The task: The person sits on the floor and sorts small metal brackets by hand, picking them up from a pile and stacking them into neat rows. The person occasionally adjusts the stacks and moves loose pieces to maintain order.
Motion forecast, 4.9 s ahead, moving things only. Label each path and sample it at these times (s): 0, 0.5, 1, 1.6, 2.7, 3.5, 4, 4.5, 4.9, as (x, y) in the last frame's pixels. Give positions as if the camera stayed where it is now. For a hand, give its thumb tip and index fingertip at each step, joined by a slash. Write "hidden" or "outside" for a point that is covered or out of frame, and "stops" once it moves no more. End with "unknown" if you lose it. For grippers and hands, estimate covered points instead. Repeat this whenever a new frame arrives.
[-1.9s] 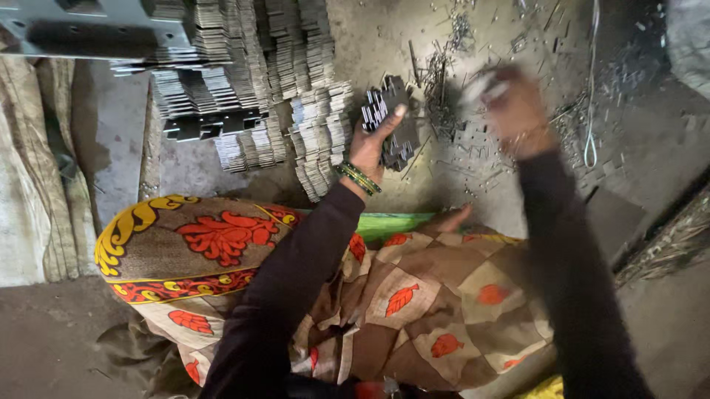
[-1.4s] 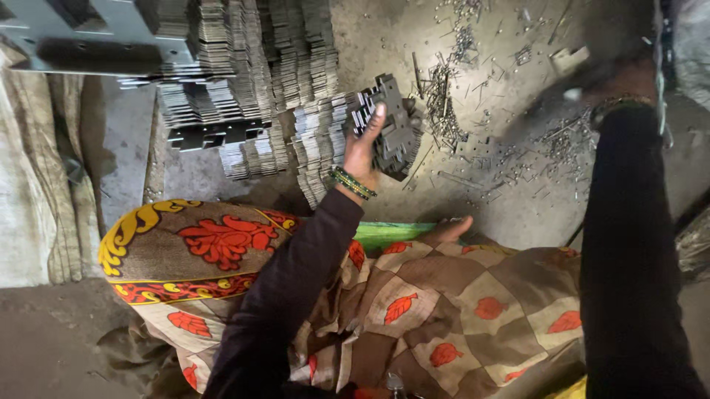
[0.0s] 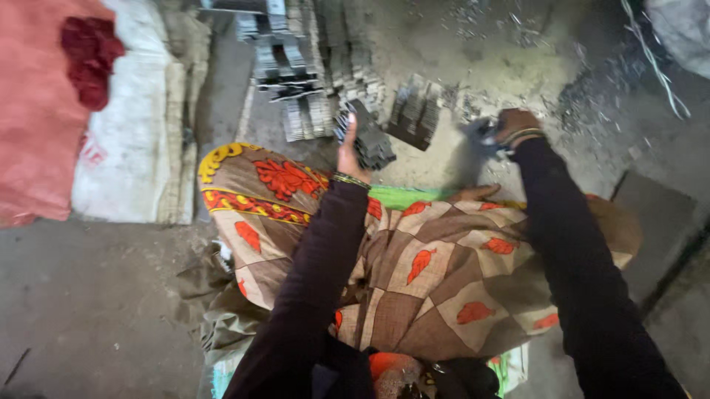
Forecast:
thick stack of notched metal brackets: (364, 135) (356, 133) (351, 134) (344, 120) (448, 114) (471, 110) (486, 117) (481, 116) (476, 118)
low leaning stack of metal brackets: (416, 111) (416, 111) (416, 111) (416, 111) (416, 111) (391, 99) (412, 94) (416, 88) (410, 100)
few loose flat metal brackets: (484, 133) (451, 92) (505, 71) hidden hidden hidden hidden hidden hidden
left hand: (352, 117)/(367, 116) (346, 117)/(363, 116) (347, 120)/(362, 125) (341, 114)/(355, 118) (434, 107)/(436, 76) (434, 131)/(440, 96) (446, 124)/(450, 82) (446, 131)/(457, 87) (446, 124)/(452, 88)
right hand: (500, 132)/(506, 121) (459, 99)/(475, 93) (490, 66)/(517, 61) (473, 74)/(490, 87) (460, 121)/(453, 101) (489, 82)/(479, 78) (479, 108)/(505, 84) (466, 141)/(505, 98) (464, 140)/(496, 88)

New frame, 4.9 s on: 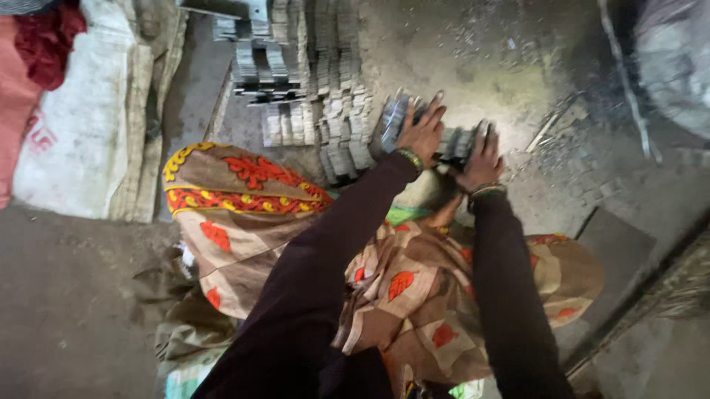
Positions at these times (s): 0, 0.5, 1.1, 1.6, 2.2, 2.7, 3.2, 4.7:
thick stack of notched metal brackets: (457, 145) (444, 140) (432, 144) (408, 89) (395, 92) stops
low leaning stack of metal brackets: (397, 124) (406, 126) (430, 82) (422, 55) (381, 86) (381, 86) (381, 86) hidden
long twisted wire: (620, 69) (620, 69) (620, 69) (620, 69) outside outside outside outside
pile of folded white and orange sacks: (72, 111) (72, 111) (72, 111) (72, 111) (72, 111) (72, 111) (72, 111) outside
left hand: (430, 151)/(439, 117) (401, 137)/(417, 104) (416, 87)/(426, 46) (399, 86)/(404, 46) (26, 239)/outside (176, 173)/(150, 148) outside (86, 194)/(101, 195)
right hand: (444, 167)/(479, 122) (455, 157)/(466, 126) (441, 156)/(449, 124) (426, 112)/(446, 67) (438, 62)/(457, 18) (389, 133)/(376, 110) (267, 184)/(231, 181) outside

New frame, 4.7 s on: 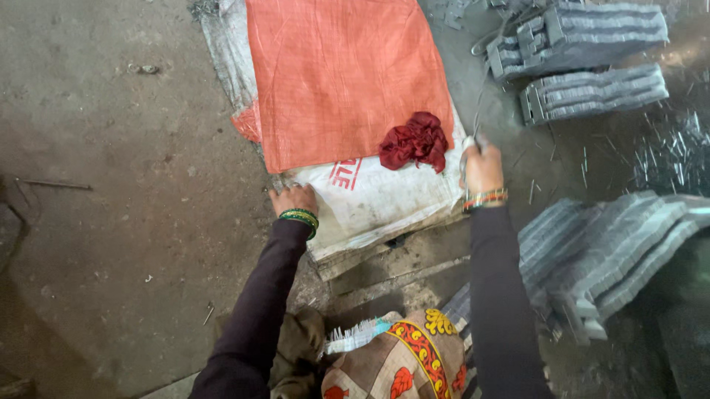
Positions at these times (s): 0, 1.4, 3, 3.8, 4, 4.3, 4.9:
long twisted wire: (478, 111) (207, 371) (362, 163) (241, 162) (175, 185) (109, 243) (222, 338)
long flat metal strip: hidden outside hidden hidden hidden (25, 57) (8, 132)
left hand: (306, 191)/(303, 195) (191, 241)/(178, 221) (230, 69)/(197, 44) (219, 143)/(168, 90) (221, 142)/(167, 89) (204, 138)/(157, 101) (54, 273)/outside
right hand: (471, 145)/(469, 137) (338, 317)/(338, 274) (382, 316)/(386, 284) (281, 264)/(279, 233) (255, 280)/(249, 245) (269, 330)/(254, 292) outside/(378, 395)

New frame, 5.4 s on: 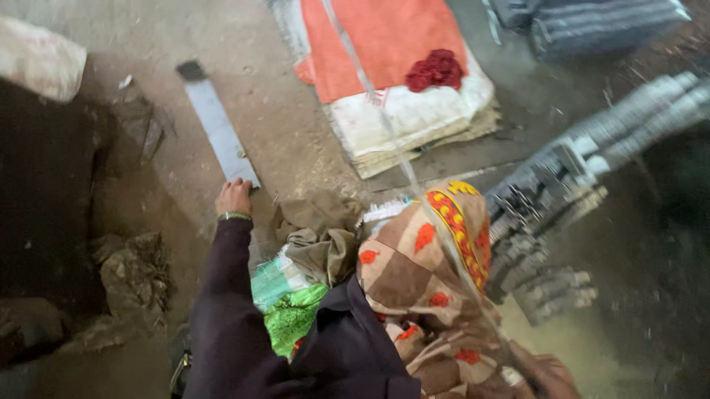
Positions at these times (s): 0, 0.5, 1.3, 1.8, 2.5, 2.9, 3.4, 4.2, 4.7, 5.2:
thick stack of notched metal brackets: (549, 297) (549, 297) (549, 297) (549, 297) (549, 297) (549, 297) (549, 297) (545, 337) (546, 351) (542, 353)
long flat metal strip: (219, 124) (258, 169) outside outside outside (705, 239) (697, 245) (670, 242) stops
small dark metal bracket: hidden hidden hidden hidden hidden outside outside (586, 358) (592, 352) hidden
left hand: (245, 188)/(251, 187) (239, 248)/(228, 225) (683, 260)/outside (660, 237)/(674, 244) (632, 234)/(652, 243) (637, 245)/(651, 249) (626, 246)/(643, 254) (526, 375)/(576, 387) (536, 346)/(558, 333) (536, 346)/(576, 332)
right hand: (514, 376)/(511, 344) outside outside outside outside outside outside (561, 365)/(607, 369) (575, 351)/(602, 352) (546, 372)/(592, 355)

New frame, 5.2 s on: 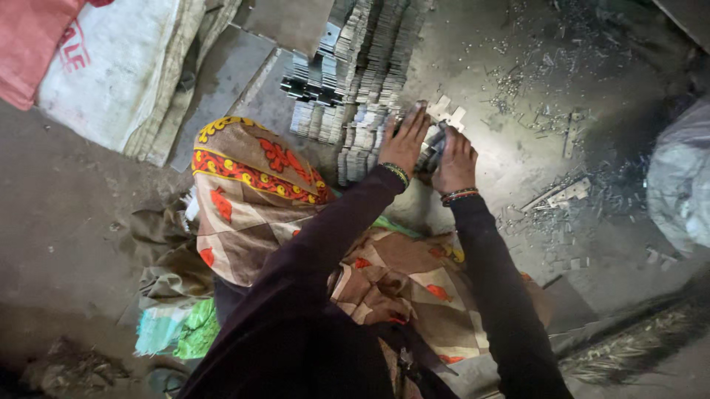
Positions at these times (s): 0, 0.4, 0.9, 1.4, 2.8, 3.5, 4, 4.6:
thick stack of notched metal brackets: (433, 150) (440, 153) (430, 158) (427, 158) (455, 138) (457, 156) stops
long flat metal strip: (288, 20) (288, 20) (288, 20) outside (368, 132) (642, 330) (580, 293) (598, 315)
left hand: (414, 156)/(427, 114) (419, 182)/(437, 126) (401, 173)/(424, 130) (246, 58)/(254, 13) (322, 239)/(334, 227) (563, 372)/(631, 398) (513, 287)/(566, 272) (386, 193)/(407, 155)
right hand: (438, 166)/(450, 121) (432, 179)/(454, 131) (426, 181)/(457, 125) (425, 179)/(457, 132) (421, 176)/(446, 155) (589, 341)/(592, 327) (511, 296)/(514, 311) (464, 211)/(495, 180)

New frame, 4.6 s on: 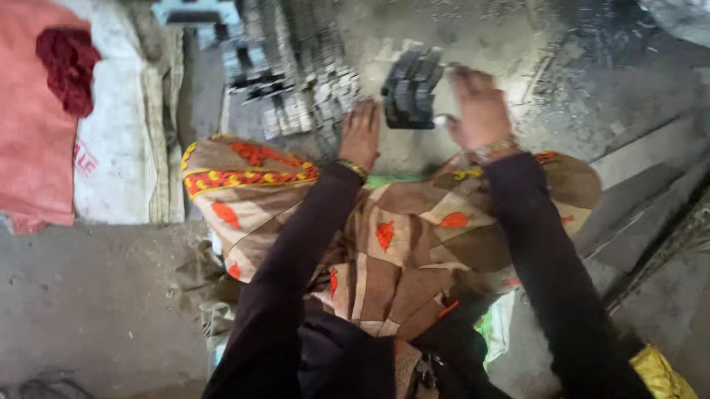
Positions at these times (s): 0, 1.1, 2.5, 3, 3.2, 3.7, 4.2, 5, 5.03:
thick stack of notched metal brackets: (410, 91) (414, 101) (405, 99) (527, 33) (648, 76) (602, 156) (696, 106) (686, 106) (686, 106)
low leaning stack of metal brackets: (417, 67) (417, 67) (417, 67) (417, 67) (417, 67) (417, 67) (417, 67) (421, 45) (419, 41)
left hand: (377, 151)/(374, 106) (397, 120)/(389, 82) (391, 125)/(389, 84) (497, 71)/(502, 0) (620, 57)/(632, 32) (597, 134)/(603, 130) (599, 117)/(637, 98) (390, 98)/(385, 44) (390, 97)/(385, 43)
right hand: (448, 122)/(457, 74) (425, 125)/(438, 81) (425, 122)/(426, 87) (527, 70)/(556, 9) (627, 112)/(680, 64) (571, 177)/(627, 160) (669, 133)/outside (443, 56)/(450, 11) (434, 57)/(445, 10)

